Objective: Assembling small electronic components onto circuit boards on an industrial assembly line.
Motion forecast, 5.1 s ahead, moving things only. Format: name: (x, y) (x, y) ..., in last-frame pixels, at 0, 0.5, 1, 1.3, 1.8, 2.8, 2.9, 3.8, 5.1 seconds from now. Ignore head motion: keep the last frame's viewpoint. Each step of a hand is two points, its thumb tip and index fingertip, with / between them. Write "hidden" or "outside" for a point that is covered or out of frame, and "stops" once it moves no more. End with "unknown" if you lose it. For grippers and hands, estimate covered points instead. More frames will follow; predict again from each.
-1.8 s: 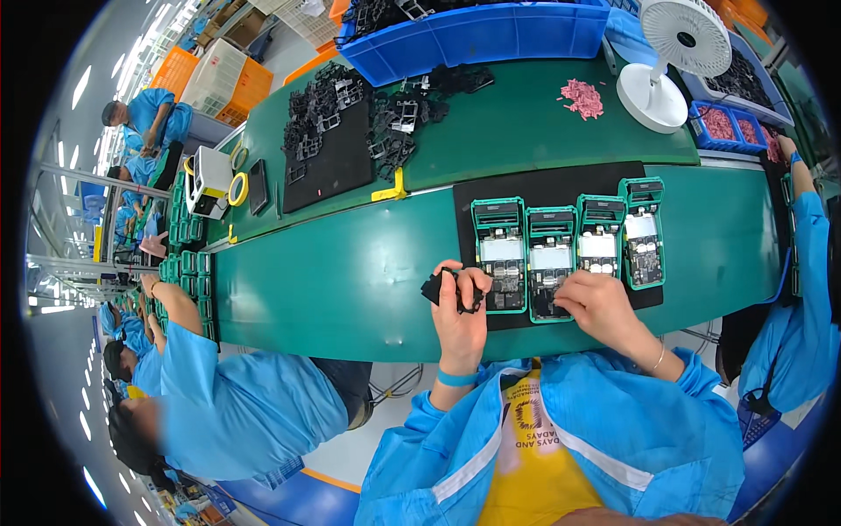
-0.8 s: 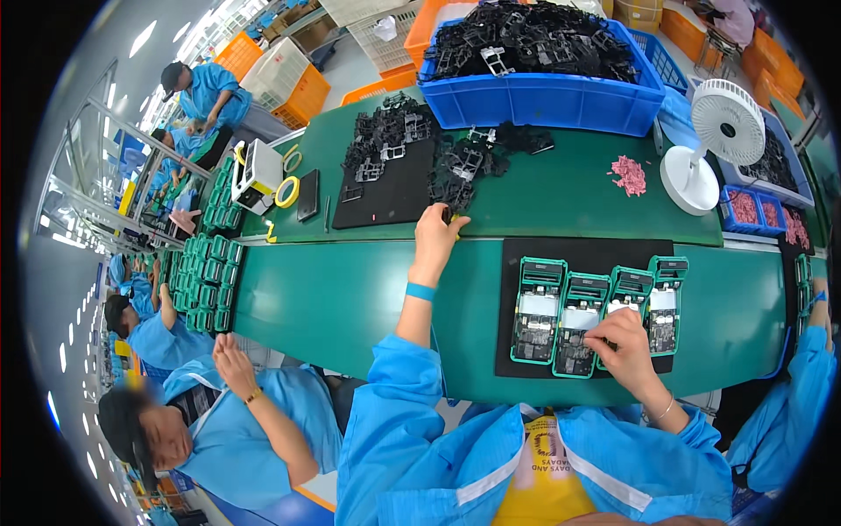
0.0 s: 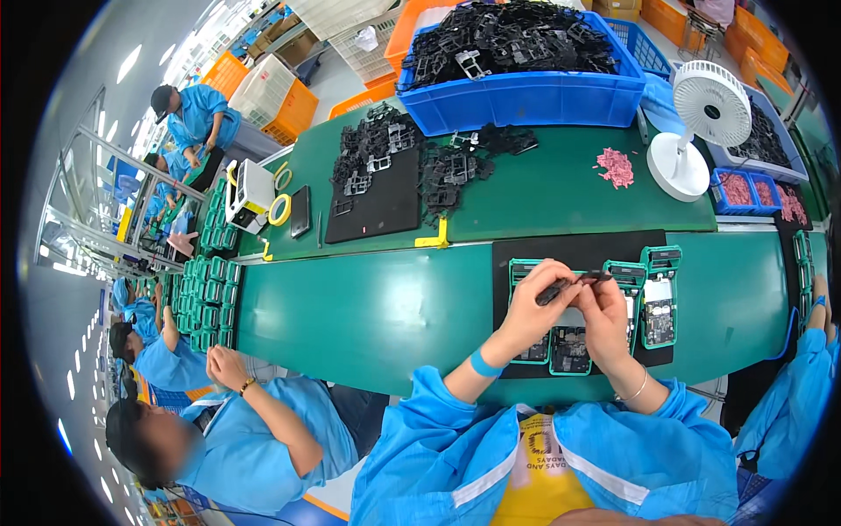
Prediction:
black tray with four green devices: (583, 308) (583, 308) (583, 308) (583, 308) (583, 308) (589, 295) (602, 294) (748, 279) (748, 279)
small stack of black plastic frames: (551, 292) (443, 201) (446, 197) (496, 236) (566, 293) (464, 351) (478, 347) (637, 275) (394, 91)
black plastic frame: (591, 277) (610, 339) (607, 345) (610, 342) (610, 342) (610, 342) (610, 342) hidden hidden
black plastic frame: hidden hidden (463, 184) (546, 214) (607, 282) (679, 313) (679, 313) hidden hidden
left hand: (574, 293)/(571, 283) (445, 203)/(439, 191) (461, 197)/(454, 186) (514, 232)/(513, 214) (583, 290)/(588, 282) (480, 345)/(479, 339) (494, 342)/(493, 339) (651, 276)/(654, 274) (407, 83)/(408, 81)
right hand: (583, 290)/(579, 281) (625, 342)/(626, 334) (616, 357)/(616, 347) (623, 334)/(629, 321) (616, 292)/(616, 276) (658, 341)/(666, 311) (665, 340)/(678, 295) (692, 220)/(689, 200) (521, 74)/(525, 29)

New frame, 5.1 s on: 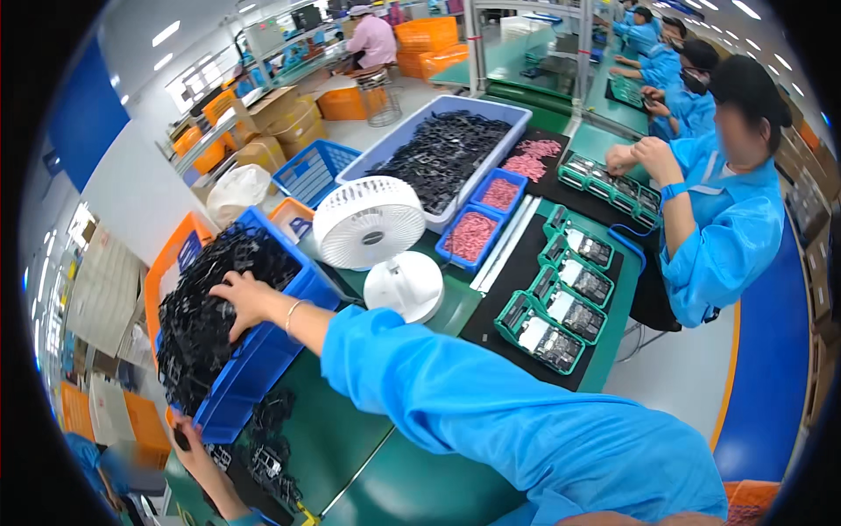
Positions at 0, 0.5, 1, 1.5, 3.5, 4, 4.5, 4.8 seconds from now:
small stack of black plastic frames: (181, 438) (177, 359) (195, 393) (264, 444) hidden hidden hidden (360, 514)
large bunch of black plastic frames: (210, 320) (205, 336) (195, 353) (256, 407) (288, 434) stops
left hand: (182, 426)/(181, 420) (183, 352)/(178, 344) (194, 379)/(183, 369) (265, 440)/(248, 432) unknown
right hand: (237, 344)/(211, 294) (237, 350)/(206, 312) (232, 341)/(198, 350) (277, 420)/(257, 427) unknown

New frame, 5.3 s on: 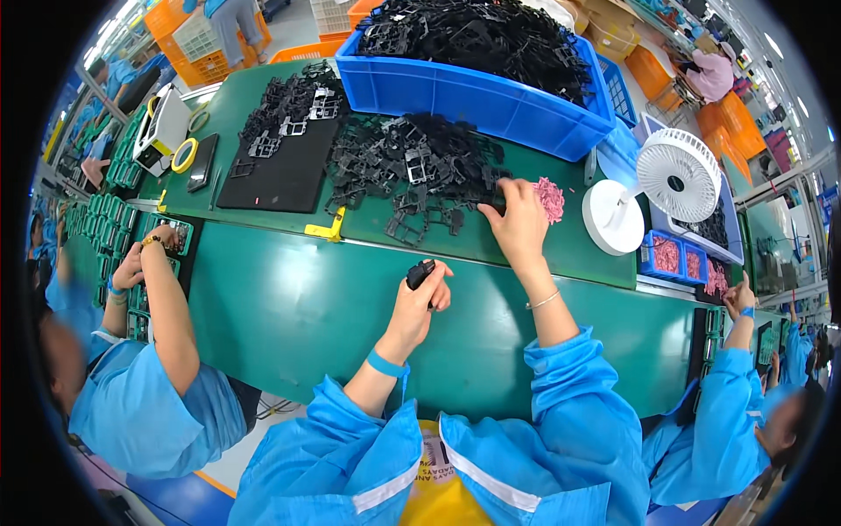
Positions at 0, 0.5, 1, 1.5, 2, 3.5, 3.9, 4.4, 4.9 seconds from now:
small stack of black plastic frames: (420, 275) (428, 268) (448, 262) (441, 258) (449, 264) (456, 266) (443, 258) (425, 252) (426, 251)
black plastic frame: (494, 192) (507, 200) (482, 264) (472, 257) (477, 261) (462, 270) hidden hidden hidden
left hand: (440, 267)/(447, 277) (446, 259)/(454, 265) (470, 260)/(477, 266) (465, 255)/(469, 257) (470, 260)/(470, 260) (473, 264)/(480, 267) (464, 254)/(473, 255) (451, 245)/(454, 242) (450, 246)/(453, 242)
right hand: (487, 208)/(500, 190) (511, 207)/(511, 198) (511, 264)/(510, 255) (535, 224)/(538, 223) (496, 256)/(496, 249) (485, 262)/(481, 256) (484, 199)/(481, 188) (479, 204)/(476, 184) (477, 205)/(476, 196)

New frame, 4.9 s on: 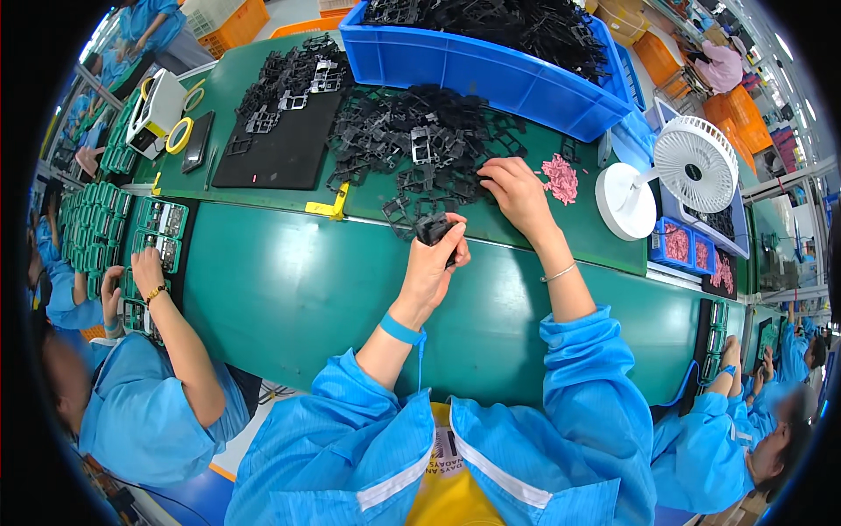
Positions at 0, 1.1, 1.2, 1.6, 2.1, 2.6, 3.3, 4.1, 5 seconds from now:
small stack of black plastic frames: (434, 231) (451, 245) (444, 240) (435, 242) (455, 297) (458, 299) (461, 251) (443, 238) (441, 238)
black plastic frame: (480, 180) (481, 260) (478, 252) (464, 230) (485, 272) (488, 277) (468, 250) hidden hidden
black plastic frame: hidden hidden hidden hidden (489, 205) (489, 205) (489, 205) (496, 252) (474, 245)
left hand: (460, 226)/(462, 222) (482, 250)/(480, 246) (476, 242)/(473, 237) (463, 236)/(458, 225) (472, 271)/(475, 262) (476, 273)/(480, 267) (480, 248)/(488, 246) (476, 248)/(464, 224) (473, 241)/(468, 228)
right hand: (486, 184)/(486, 174) (509, 210)/(506, 204) (538, 188)/(540, 185) (536, 189)/(539, 186) (506, 252)/(511, 248) (503, 259)/(500, 245) (492, 250)/(490, 239) (517, 257)/(498, 249) (538, 196)/(541, 193)

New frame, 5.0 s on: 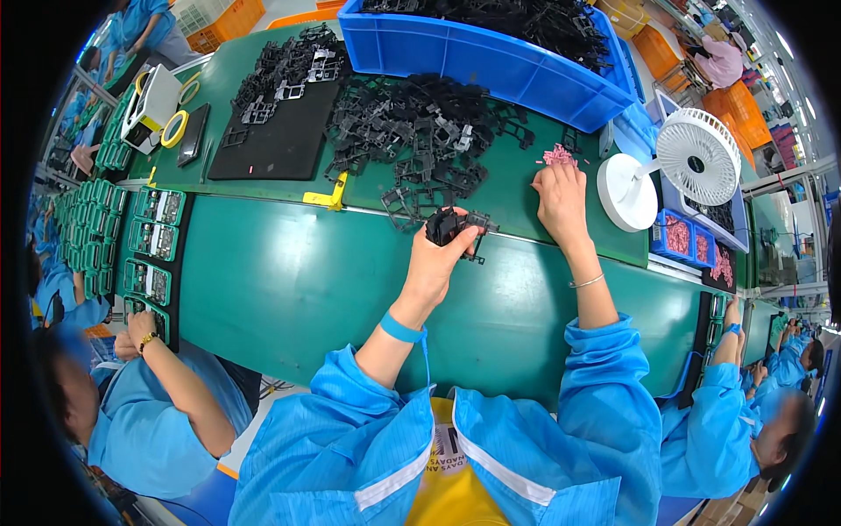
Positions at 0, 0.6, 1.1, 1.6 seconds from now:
small stack of black plastic frames: (443, 227) (448, 234) (453, 229) (485, 252)
black plastic frame: (477, 234) (479, 233) (483, 227) (512, 260)
left hand: (475, 231)/(469, 218) (478, 234)/(470, 219) (482, 229)/(475, 215) (508, 262)/(506, 244)
right hand: (540, 186)/(543, 183) (505, 230)/(508, 229) (504, 227)/(508, 224) (523, 266)/(528, 255)

